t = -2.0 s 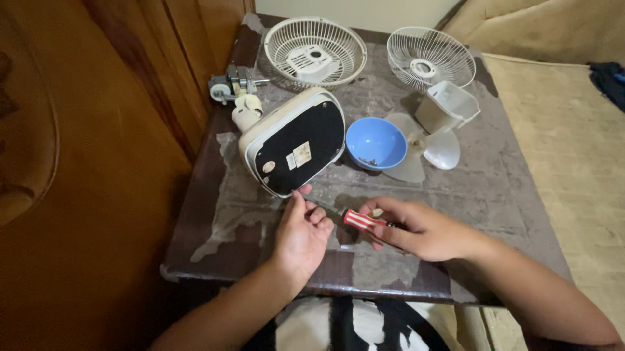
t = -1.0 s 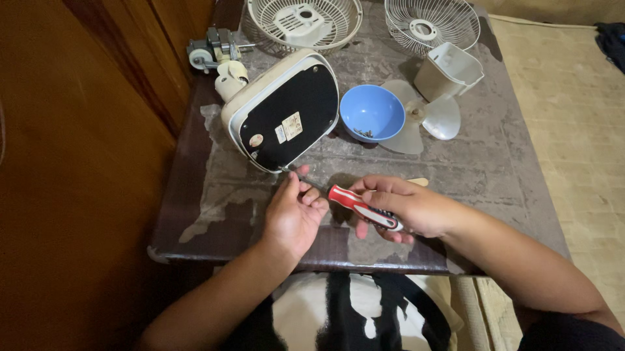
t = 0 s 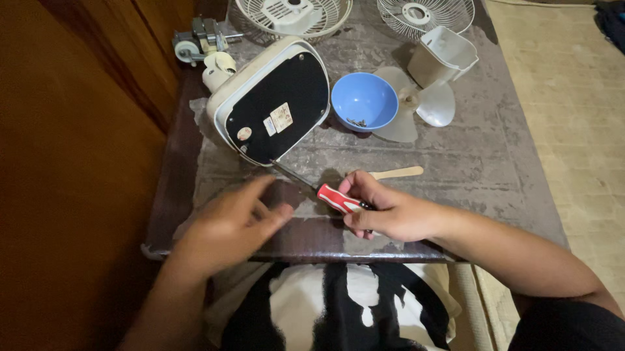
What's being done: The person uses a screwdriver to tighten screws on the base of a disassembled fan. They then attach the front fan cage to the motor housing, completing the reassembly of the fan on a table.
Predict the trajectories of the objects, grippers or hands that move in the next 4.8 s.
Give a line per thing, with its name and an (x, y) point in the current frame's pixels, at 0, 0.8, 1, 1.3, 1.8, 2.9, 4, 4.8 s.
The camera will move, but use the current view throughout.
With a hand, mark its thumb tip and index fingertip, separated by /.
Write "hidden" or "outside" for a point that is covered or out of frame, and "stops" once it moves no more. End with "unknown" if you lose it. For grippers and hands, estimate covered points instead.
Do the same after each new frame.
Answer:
flag-patterned screwdriver: (334, 198) (357, 176) (366, 168) (367, 169) (372, 172) (372, 170) (365, 178) (364, 177)
white fan base with motor: (270, 102) (291, 92) (298, 90) stops
blue bowl: (364, 101) (364, 101) (364, 101) (364, 101) (364, 101) (376, 53) (375, 61) (375, 61)
small wooden paintbrush: (385, 175) (385, 175) (385, 175) (385, 175) (385, 175) (385, 175) hidden (393, 150)
left hand: (284, 217)/(269, 184) (279, 150)/(249, 134) (290, 145)/(261, 131) (298, 151)/(260, 133) (359, 156)/(359, 143) (378, 86)/(381, 82) (341, 163)/(352, 170) (340, 164)/(350, 171)
right hand: (349, 219)/(342, 201) (374, 188)/(358, 174) (385, 180)/(367, 168) (386, 178)/(368, 167) (386, 181)/(369, 169) (390, 181)/(371, 168) (390, 163)/(377, 163) (403, 161)/(397, 154)

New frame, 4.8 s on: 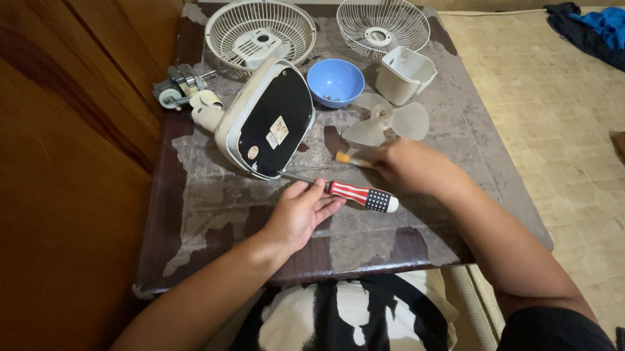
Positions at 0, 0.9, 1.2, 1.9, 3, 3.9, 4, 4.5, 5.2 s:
flag-patterned screwdriver: (343, 191) (340, 193) (341, 193) (337, 193) (337, 198) (334, 202) (334, 203) (336, 199) (337, 195)
left hand: (319, 181)/(328, 186) (327, 189)/(327, 185) (329, 192)/(327, 182) (324, 187)/(325, 184) (323, 194)/(323, 184) (318, 189)/(318, 185) (320, 192)/(317, 181) (322, 196)/(317, 182) (326, 194)/(321, 184)
right hand: (376, 172)/(371, 165) (363, 232)/(356, 191) (360, 218)/(354, 192) (354, 212)/(349, 189) (349, 216)/(341, 194) (352, 229)/(343, 201) (345, 224)/(339, 204) (356, 223)/(341, 200) (353, 228)/(347, 192)

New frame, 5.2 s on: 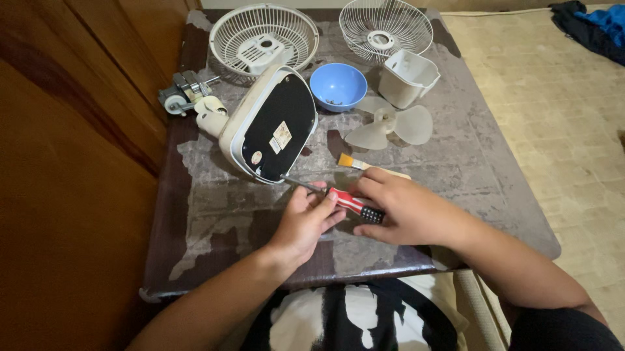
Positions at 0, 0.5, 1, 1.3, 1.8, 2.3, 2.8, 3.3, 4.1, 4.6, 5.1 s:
left hand: (330, 196)/(325, 186) (329, 194)/(326, 187) (327, 192)/(324, 188) (327, 196)/(324, 186) (331, 196)/(332, 189) (333, 197)/(336, 197) stops
right hand: (358, 230)/(351, 195) (363, 234)/(355, 199) (363, 232)/(353, 196) (358, 218)/(344, 195) (359, 214)/(348, 192) (357, 218)/(342, 196) (356, 223)/(350, 202) (356, 220)/(347, 200) (358, 224)/(347, 196) (362, 220)/(349, 195) (361, 219)/(350, 193)

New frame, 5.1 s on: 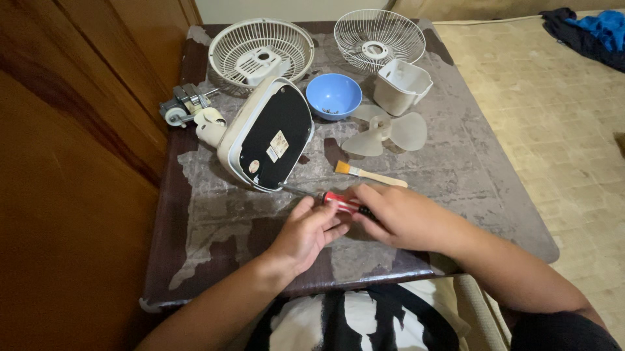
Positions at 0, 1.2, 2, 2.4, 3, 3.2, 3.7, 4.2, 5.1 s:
left hand: (331, 203)/(334, 203) (332, 205)/(336, 203) (308, 195)/(289, 182) (280, 133)/(263, 73) (284, 131)/(265, 66) (284, 130)/(263, 69) stops
right hand: (357, 224)/(345, 199) (353, 218)/(345, 200) (353, 238)/(348, 195) (353, 220)/(355, 205) (350, 216)/(347, 206) (344, 232)/(349, 200) (345, 232)/(351, 202) (350, 214)/(350, 199) (348, 229)/(353, 197)

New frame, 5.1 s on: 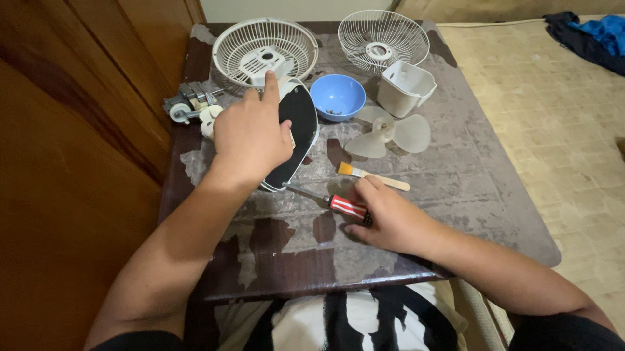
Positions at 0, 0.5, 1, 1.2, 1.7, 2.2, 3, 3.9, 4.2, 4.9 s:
flag-patterned screwdriver: (341, 205) (342, 200) (341, 201) (341, 202) (342, 200) (342, 205) (338, 208) (358, 171) (391, 138) (428, 103)
left hand: (287, 129)/(266, 71) (287, 130)/(267, 72) (287, 130)/(267, 72) (287, 130)/(267, 72) (289, 130)/(268, 72) (288, 130)/(268, 72) (289, 130)/(268, 72) (290, 132)/(268, 74) (308, 139)/(292, 83) (342, 139)/(347, 107)
right hand: (349, 229)/(355, 198) (352, 212)/(354, 201) (352, 216)/(352, 197) (351, 215)/(353, 199) (354, 214)/(356, 199) (345, 226)/(356, 201) (347, 220)/(344, 196) (383, 208)/(373, 172) (411, 169)/(409, 133) (438, 111)/(443, 98)

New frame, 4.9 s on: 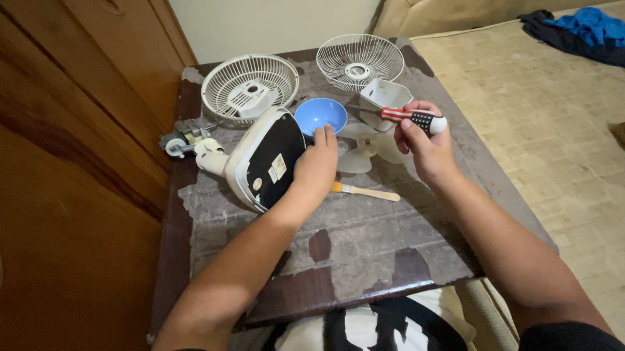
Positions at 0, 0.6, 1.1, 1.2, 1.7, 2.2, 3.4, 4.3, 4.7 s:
flag-patterned screwdriver: (395, 115) (384, 131) (364, 146) (364, 146) (365, 147) (372, 143) (365, 146) (376, 135) (363, 145)
blue bowl: (320, 117) (328, 131) (330, 134) (329, 134) (331, 134) (330, 135) (325, 132) (323, 132) (332, 135)
left hand: (324, 157)/(324, 126) (326, 168)/(328, 164) (327, 169)/(327, 168) (328, 170)/(327, 169) (325, 168)/(326, 167) (323, 167)/(326, 168) (330, 169)/(327, 161) (335, 174)/(333, 163) (336, 175)/(334, 168)
right hand: (405, 122)/(408, 109) (395, 132)/(397, 122) (367, 157)/(370, 141) (367, 157)/(369, 141) (369, 158)/(370, 141) (377, 150)/(379, 135) (368, 157)/(371, 141) (387, 141)/(388, 129) (367, 152)/(369, 138)

